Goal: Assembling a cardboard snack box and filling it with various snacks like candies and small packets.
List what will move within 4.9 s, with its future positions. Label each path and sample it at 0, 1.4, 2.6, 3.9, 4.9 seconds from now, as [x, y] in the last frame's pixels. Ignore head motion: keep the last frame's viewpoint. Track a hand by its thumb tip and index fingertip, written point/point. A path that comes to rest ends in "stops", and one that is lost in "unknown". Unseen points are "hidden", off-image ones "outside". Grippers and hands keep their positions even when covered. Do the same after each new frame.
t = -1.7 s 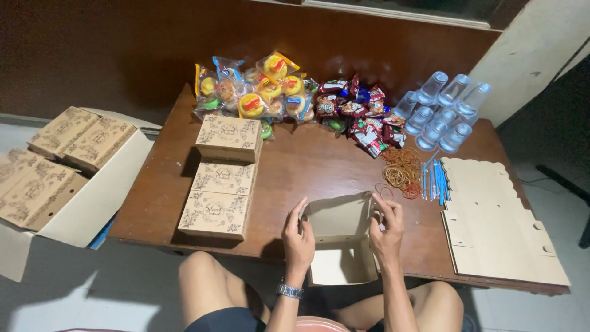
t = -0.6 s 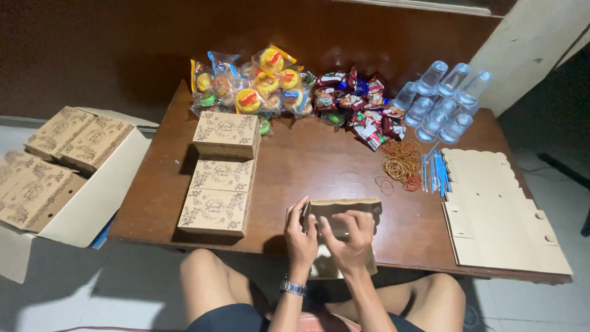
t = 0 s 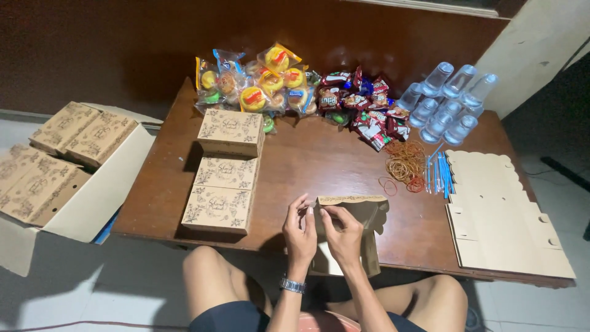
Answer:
kraft cardboard snack box with hinged lid: [348, 235] [350, 235] [351, 232] [346, 221] [338, 222]
left hand: [310, 211]/[308, 195] [315, 212]/[317, 201] [317, 212]/[320, 203] [309, 199]/[310, 195] [374, 208]/[374, 203]
right hand: [322, 212]/[322, 208] [319, 213]/[320, 209] [329, 210]/[326, 208] [393, 208]/[404, 197] [380, 211]/[378, 207]

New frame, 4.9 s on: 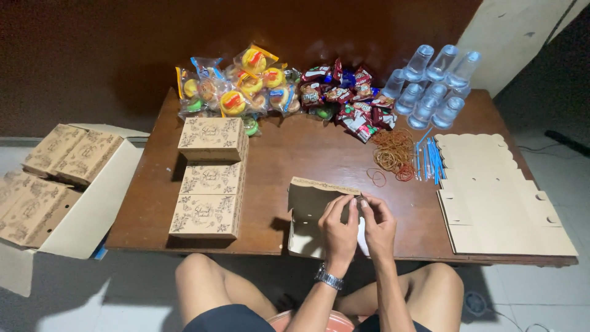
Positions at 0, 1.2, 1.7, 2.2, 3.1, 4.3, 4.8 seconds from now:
left hand: [353, 202]/[353, 197] [351, 206]/[352, 204] [355, 208]/[354, 207] [349, 210]/[350, 205] [344, 209]/[348, 204] [293, 214]/[292, 197] [295, 215]/[292, 198]
right hand: [364, 203]/[363, 199] [357, 203]/[356, 202] [354, 207]/[353, 203] [357, 208]/[355, 205] [349, 210]/[351, 202] [348, 213]/[356, 189] [345, 210]/[344, 199]

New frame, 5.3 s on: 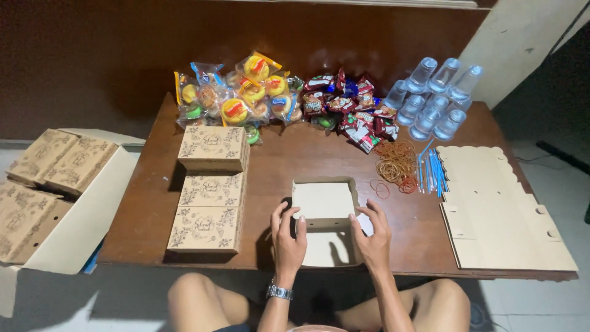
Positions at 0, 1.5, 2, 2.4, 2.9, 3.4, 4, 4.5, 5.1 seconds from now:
red Pilus snack packet: hidden [336, 146] [318, 237] [320, 252] [317, 249] [318, 249] [319, 248] [318, 246] [321, 234]
left hand: [301, 219]/[300, 211] [336, 139]/[338, 119] [316, 239]/[319, 223] [317, 270]/[316, 230] [314, 272]/[308, 228] [311, 273]/[306, 228] [312, 270]/[306, 226] [311, 268]/[306, 223] [291, 244]/[287, 219]
right hand: [353, 218]/[356, 210] [345, 147]/[351, 141] [323, 239]/[320, 221] [325, 269]/[326, 228] [329, 265]/[329, 224] [331, 270]/[325, 231] [334, 268]/[327, 226] [325, 250]/[324, 221] [328, 239]/[331, 210]

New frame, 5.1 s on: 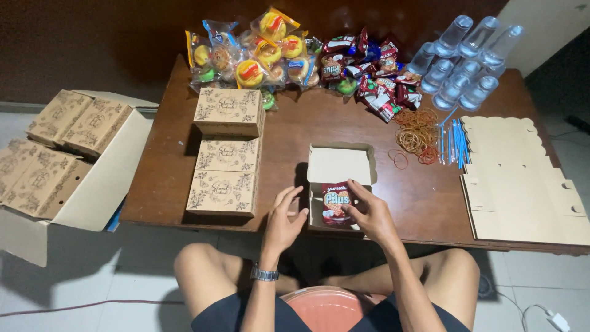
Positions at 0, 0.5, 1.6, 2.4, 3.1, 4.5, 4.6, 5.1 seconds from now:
red Pilus snack packet: [336, 203] [321, 206] [319, 206] [319, 211] [326, 203] stops
blue cookie packet: hidden hidden hidden hidden hidden [361, 151] [350, 165] [332, 204]
left hand: [307, 211]/[302, 186] [312, 215]/[310, 187] [313, 217]/[311, 190] [312, 216]/[310, 191] [363, 84]/[372, 74] [357, 150]/[369, 139] [348, 174]/[353, 154] [327, 221]/[333, 183]
right hand: [343, 207]/[348, 180] [328, 212]/[329, 187] [319, 218]/[318, 206] [317, 212]/[314, 205] [365, 84]/[370, 67] [369, 149]/[366, 136] [352, 173]/[347, 155] [338, 218]/[335, 182]

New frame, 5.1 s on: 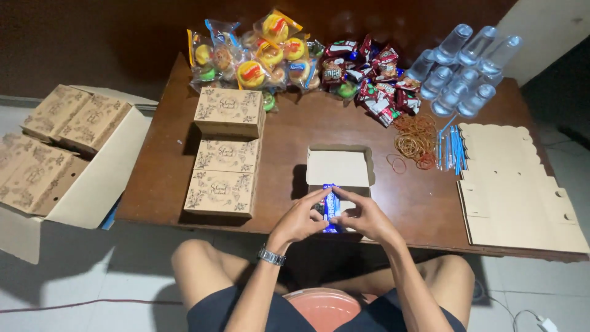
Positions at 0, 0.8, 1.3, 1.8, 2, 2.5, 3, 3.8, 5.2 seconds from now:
blue cookie packet: [330, 208] [320, 209] [321, 211] [329, 197] [322, 201] stops
clear sealed water cup: [454, 43] [454, 43] [454, 43] [454, 43] [454, 43] [454, 43] [461, 41] [440, 98] [359, 196]
left hand: [325, 225]/[332, 187] [312, 210]/[319, 190] [309, 213]/[314, 202] [329, 199]/[326, 197] [374, 167]/[383, 155] [445, 111]/[445, 86] [453, 60]/[448, 38] [418, 123]/[437, 94] [340, 193]/[344, 191]
right hand: [336, 222]/[333, 186] [327, 216]/[323, 191] [323, 217]/[323, 194] [334, 202]/[330, 184] [376, 172]/[378, 149] [446, 109]/[457, 92] [457, 49]/[471, 37] [428, 101]/[453, 86] [356, 197]/[371, 170]

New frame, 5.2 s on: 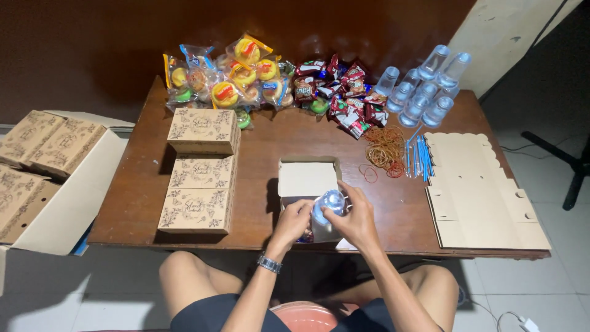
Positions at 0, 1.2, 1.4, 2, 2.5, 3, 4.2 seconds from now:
wrapped blue straw: [414, 136] [414, 136] [414, 136] [414, 136] [418, 133] [396, 146] [300, 221]
left hand: [311, 206]/[316, 204] [326, 214]/[312, 206] [324, 210]/[318, 203] [316, 209]/[308, 209] [317, 216]/[308, 214] [317, 211]/[311, 206] [287, 215]/[276, 202]
right hand: [325, 209]/[338, 182] [325, 233]/[324, 223] [323, 232]/[323, 219] [391, 152]/[390, 151] [412, 143]/[411, 144] [395, 154]/[397, 149] [312, 231]/[315, 231]

